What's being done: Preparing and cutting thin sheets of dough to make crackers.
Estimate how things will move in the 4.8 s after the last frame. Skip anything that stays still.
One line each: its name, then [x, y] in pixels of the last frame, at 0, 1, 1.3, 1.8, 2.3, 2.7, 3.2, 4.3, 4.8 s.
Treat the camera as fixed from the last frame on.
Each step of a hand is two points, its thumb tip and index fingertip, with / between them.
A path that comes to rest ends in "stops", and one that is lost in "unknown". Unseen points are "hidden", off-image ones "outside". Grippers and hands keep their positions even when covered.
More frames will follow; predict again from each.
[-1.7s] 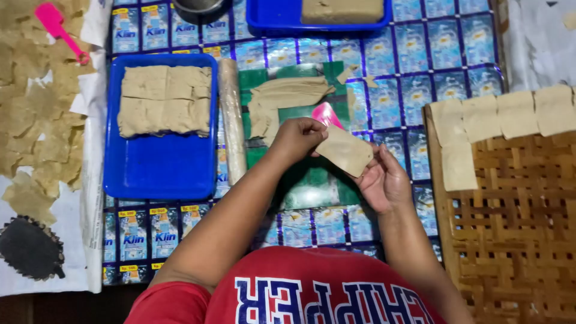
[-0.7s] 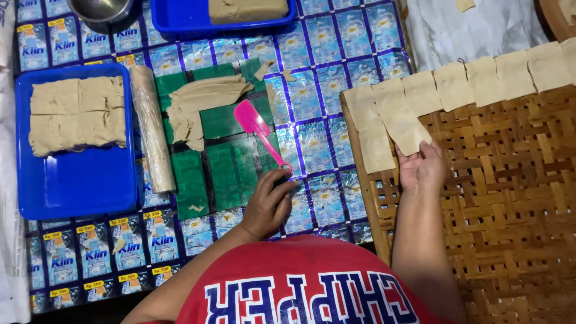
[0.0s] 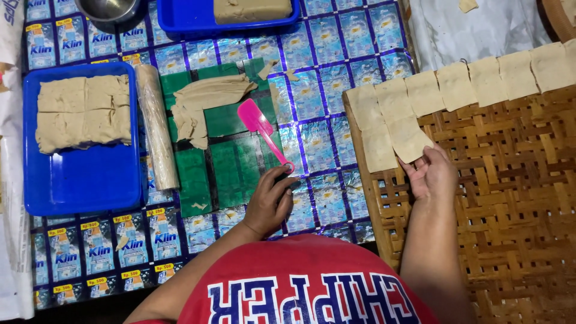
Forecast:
pink plastic spatula: [265, 133] [265, 133] [265, 133] [238, 136] [167, 165] [129, 173] [152, 146] [170, 100] [158, 106]
thin cut dough square: [409, 140] [396, 148] stops
large piece of leftover dough: [207, 97] [207, 97] [207, 97] [207, 97] [207, 97] [207, 97] [195, 104] [182, 97] [173, 93]
left hand: [290, 190]/[298, 177] [286, 189]/[295, 177] [281, 193]/[287, 179] [181, 173]/[169, 155] [156, 173]/[145, 154] [148, 170]/[131, 145] [149, 176]/[132, 150] [169, 103]/[152, 94] [195, 102]/[167, 83]
right hand: [428, 145]/[431, 139] [438, 168]/[438, 159] [348, 147]/[344, 140] [267, 155]/[262, 133] [210, 173]/[197, 163] [188, 187]/[172, 171] [204, 163]/[188, 139] [221, 120]/[219, 104] [215, 127]/[212, 109]

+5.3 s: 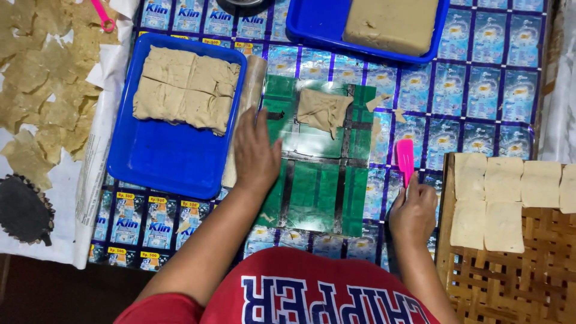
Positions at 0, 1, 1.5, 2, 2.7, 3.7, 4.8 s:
pink plastic spatula: [408, 173] [410, 189] stops
plastic-wrapped rolling pin: [246, 117] [293, 170] [337, 94] [339, 107] [336, 124] [329, 162] [331, 135]
large piece of leftover dough: [324, 110] [324, 110] [328, 113] [332, 113] [330, 118] [326, 139] [327, 143]
left hand: [280, 141]/[265, 109] [266, 193]/[259, 165] [297, 67]/[294, 69] [302, 81]/[296, 85] [297, 90]/[298, 81] [298, 158]/[294, 133] [295, 100]/[292, 74]
right hand: [402, 192]/[413, 176] [325, 180]/[330, 149] [378, 80]/[382, 81] [378, 93]/[386, 99] [367, 83]/[382, 46] [360, 157]/[366, 134] [361, 102]/[366, 66]

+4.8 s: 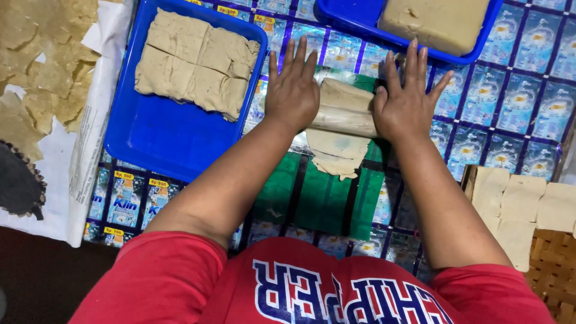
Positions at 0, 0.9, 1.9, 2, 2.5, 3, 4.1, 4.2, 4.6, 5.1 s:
pink plastic spatula: [427, 183] [427, 183] [427, 183] [427, 183] [427, 183] [435, 184] [366, 181] [365, 179] [366, 167] [371, 142]
plastic-wrapped rolling pin: [344, 121] [340, 158] [341, 114] [340, 121] [347, 150] [334, 143] [289, 102] [287, 101] [288, 92] [288, 92]
large piece of leftover dough: [342, 129] [341, 128] [340, 125] [340, 123] [347, 117] [348, 122] stops
left hand: [312, 81]/[312, 53] [305, 159]/[306, 134] [318, 86]/[312, 61] [317, 100]/[312, 75] [311, 155]/[312, 131] [304, 169]/[295, 144] [294, 152]/[297, 135] stops
right hand: [382, 89]/[391, 52] [360, 170]/[381, 146] [369, 98]/[389, 72] [368, 109]/[386, 84] [375, 163]/[384, 138] [434, 182]/[449, 181] [366, 173]/[373, 173] [365, 171]/[372, 172] [367, 158]/[374, 159] [373, 135]/[380, 135]

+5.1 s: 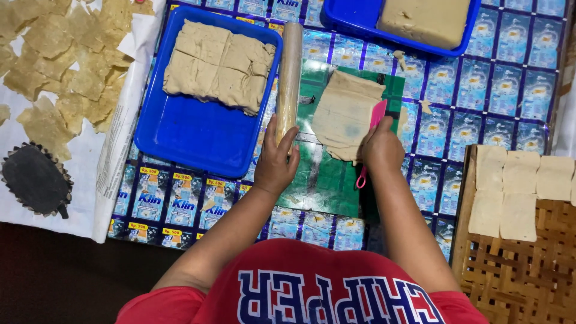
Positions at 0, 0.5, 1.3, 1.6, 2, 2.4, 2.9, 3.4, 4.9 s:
pink plastic spatula: [373, 133] [417, 139] [419, 125] [411, 122] [391, 116] [367, 114] [332, 172] [325, 170] [411, 144]
right hand: [374, 128]/[381, 128] [408, 138]/[407, 134] [402, 120]/[405, 123] [389, 116]/[393, 120] [370, 112]/[372, 116] [346, 113]/[351, 110] [332, 159]/[340, 157] [326, 155]/[333, 154] [397, 145]/[397, 144]

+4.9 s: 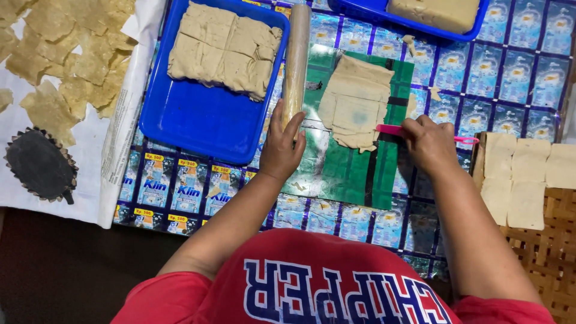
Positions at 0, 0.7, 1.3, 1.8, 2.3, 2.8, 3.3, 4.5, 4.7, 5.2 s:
pink plastic spatula: [421, 135] [396, 130] [405, 135] [419, 141] [398, 160] [356, 163] [326, 138] [383, 138] [380, 137] [356, 125]
thin cut dough square: hidden [355, 114] [355, 114] [355, 114] [355, 114] [355, 114] [355, 114] [355, 114] [364, 112] [342, 118]
small clump of dough trimmings: hidden hidden [354, 143] [354, 143] [354, 143] [337, 138] [305, 110] [311, 114] stops
left hand: [302, 131]/[305, 113] [301, 131]/[305, 113] [301, 133]/[304, 115] [302, 132]/[306, 114] [301, 133]/[305, 115] [300, 132]/[305, 115] [301, 131]/[302, 114] [350, 115]/[355, 99] [358, 109]/[362, 106] [338, 82]/[347, 99]
right hand: [407, 136]/[406, 134] [373, 133]/[378, 131] [388, 125]/[386, 115] [392, 128]/[391, 120] [398, 150]/[396, 155] [357, 164]/[360, 167] [320, 149]/[322, 125] [375, 129]/[381, 137] [371, 129]/[375, 139] [359, 145]/[364, 123]

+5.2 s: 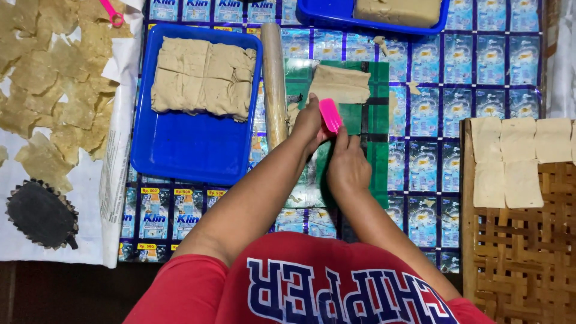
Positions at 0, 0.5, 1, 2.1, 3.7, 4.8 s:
pink plastic spatula: [338, 131] [363, 144] stops
thin cut dough square: [320, 126] [324, 117] [351, 127] outside outside hidden
left hand: [312, 92]/[324, 107] [322, 101]/[323, 108] [348, 115]/[348, 110] outside [507, 236]/[509, 227] [247, 169]/[233, 130]
right hand: [341, 150]/[343, 128] [359, 164]/[370, 143] [372, 128]/[345, 127] outside unknown

